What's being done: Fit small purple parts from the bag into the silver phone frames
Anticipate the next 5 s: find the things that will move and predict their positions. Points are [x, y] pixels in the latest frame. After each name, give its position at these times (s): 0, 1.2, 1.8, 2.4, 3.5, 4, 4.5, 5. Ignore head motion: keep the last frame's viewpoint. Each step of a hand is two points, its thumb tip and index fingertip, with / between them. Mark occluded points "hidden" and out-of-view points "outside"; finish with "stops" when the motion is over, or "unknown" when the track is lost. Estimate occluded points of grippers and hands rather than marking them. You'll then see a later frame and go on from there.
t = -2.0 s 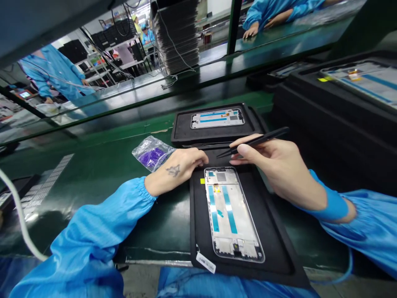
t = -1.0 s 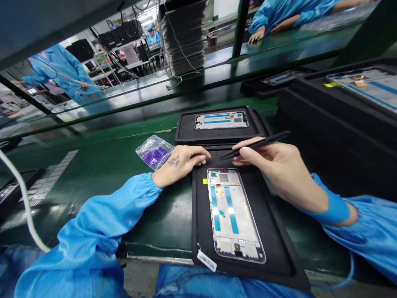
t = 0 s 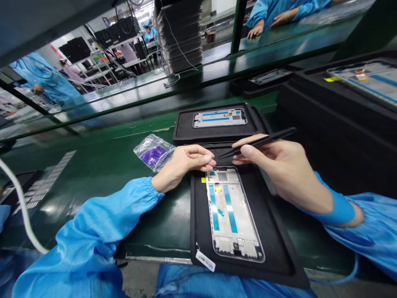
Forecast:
black tweezers: [258, 143] [254, 147] [245, 146] [244, 150] [246, 144] [248, 146] [244, 150] [229, 162]
left hand: [217, 157]/[212, 156] [219, 162]/[218, 162] [218, 158]/[213, 164] [224, 169]/[215, 169] [222, 160]/[222, 167] [220, 151]/[215, 159] [217, 175]/[205, 183] [209, 193]/[197, 198]
right hand: [239, 146]/[235, 147] [234, 149]/[232, 148] [230, 148]/[228, 148] [225, 153]/[226, 156] [234, 143]/[231, 147] [238, 141]/[233, 144] [229, 152]/[227, 153] [221, 167]/[214, 165]

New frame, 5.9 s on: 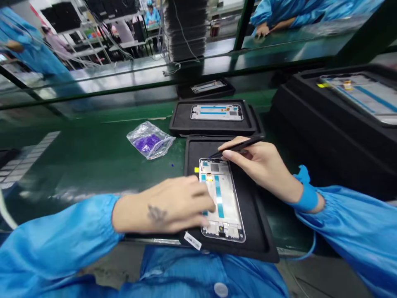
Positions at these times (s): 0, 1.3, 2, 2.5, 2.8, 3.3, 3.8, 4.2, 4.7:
black tweezers: [236, 147] [232, 147] [239, 144] [236, 145] [235, 146] [246, 142] [228, 140] [228, 138] [223, 138]
silver phone frame: [220, 199] [220, 199] [220, 199] [220, 199] [220, 199] [220, 199] [222, 198] [227, 193] [227, 192]
left hand: [211, 221]/[207, 213] [213, 166]/[205, 170] [208, 158]/[206, 166] [208, 159]/[208, 166] [208, 159]/[207, 166] [210, 164]/[213, 160] [210, 237]/[224, 208] [213, 223]/[220, 210] [212, 219]/[217, 209]
right hand: [223, 150]/[219, 153] [219, 146]/[216, 151] [222, 145]/[222, 148] [221, 146]/[220, 151] [220, 147]/[220, 152] [228, 145]/[226, 147] [215, 140]/[216, 145] [218, 137]/[218, 141] [212, 144]/[212, 149]

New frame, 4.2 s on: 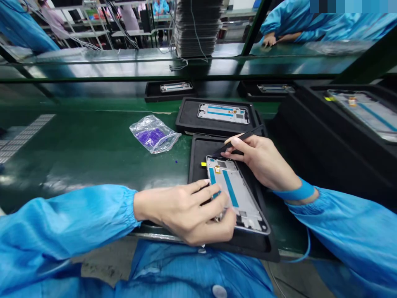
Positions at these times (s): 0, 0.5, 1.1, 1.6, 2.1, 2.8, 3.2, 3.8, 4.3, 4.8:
black tweezers: [238, 141] [233, 140] [229, 147] [236, 142] stops
left hand: [220, 223]/[227, 211] [218, 219]/[224, 209] [215, 220]/[226, 212] [216, 219]/[224, 212] [216, 219]/[223, 211] [216, 215]/[222, 207] [216, 215]/[222, 208] [214, 214]/[223, 208] stops
right hand: [229, 138]/[227, 143] [221, 145]/[220, 149] [219, 152]/[217, 153] [224, 146]/[222, 147] [224, 150]/[221, 149] [225, 148]/[223, 148] stops

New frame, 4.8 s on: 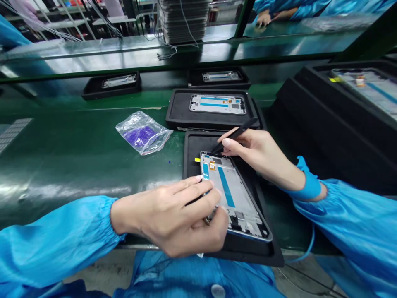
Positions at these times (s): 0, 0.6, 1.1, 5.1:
black tweezers: [233, 137] [234, 137] [233, 139] [307, 120]
silver phone frame: [231, 195] [229, 194] [228, 195] [96, 79]
left hand: [209, 218]/[217, 213] [211, 218]/[216, 212] [210, 221]/[214, 215] [143, 134]/[151, 129]
right hand: [220, 141]/[220, 143] [220, 141]/[220, 143] [221, 142]/[219, 144] [286, 117]/[265, 119]

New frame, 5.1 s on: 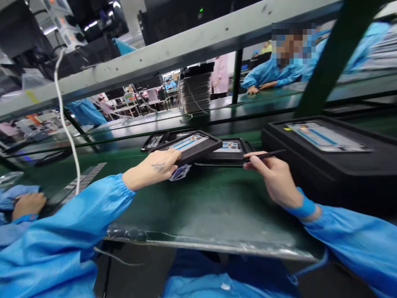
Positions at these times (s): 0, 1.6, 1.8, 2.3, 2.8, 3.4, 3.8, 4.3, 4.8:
black tweezers: [264, 156] [252, 171] [254, 168] [294, 193] [253, 170] [203, 163] [204, 164] [197, 161] [190, 170]
silver phone frame: [189, 143] [183, 132] [185, 139] [203, 195] [218, 207] [211, 209] stops
black foam tray: [189, 149] [182, 135] [183, 132] [197, 206] [231, 234] [223, 220] stops
clear bag of purple parts: [180, 172] [180, 172] [180, 172] [180, 172] [180, 172] [180, 172] [180, 172] [172, 166] [171, 167]
left hand: [174, 167]/[178, 164] [176, 141]/[176, 138] [174, 133]/[173, 133] [199, 239]/[203, 239] [240, 247]/[233, 235] [190, 185]/[188, 186] [181, 178]/[186, 183] [173, 174]/[178, 176] [171, 170]/[174, 172]
right hand: [249, 155]/[245, 156] [245, 169]/[239, 173] [246, 165]/[241, 168] [283, 187]/[270, 185] [237, 168]/[235, 171] [197, 164]/[197, 168] [196, 164]/[197, 168] [189, 166]/[188, 168] [185, 173]/[182, 172]

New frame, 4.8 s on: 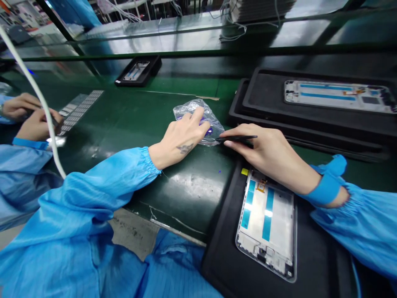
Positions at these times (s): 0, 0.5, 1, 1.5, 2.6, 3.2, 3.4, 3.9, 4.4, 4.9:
black tweezers: [236, 138] [238, 136] [239, 135] [239, 135] [364, 148] [351, 144] [341, 147] [349, 145] [352, 147] [316, 147]
left hand: [198, 128]/[200, 130] [199, 138]/[206, 135] [218, 131]/[218, 134] [217, 131]/[221, 133] [260, 142]/[251, 151] [262, 147]/[252, 152] [260, 144]/[247, 154] [265, 148]/[245, 156] [267, 153]/[249, 160] [270, 153]/[242, 162]
right hand: [225, 142]/[217, 137] [226, 140]/[219, 136] [230, 138]/[222, 134] [232, 136]/[223, 134] [326, 142]/[304, 141] [312, 140]/[293, 138] [302, 144]/[283, 143] [310, 144]/[292, 138] [313, 144]/[294, 141] [292, 144]/[275, 148]

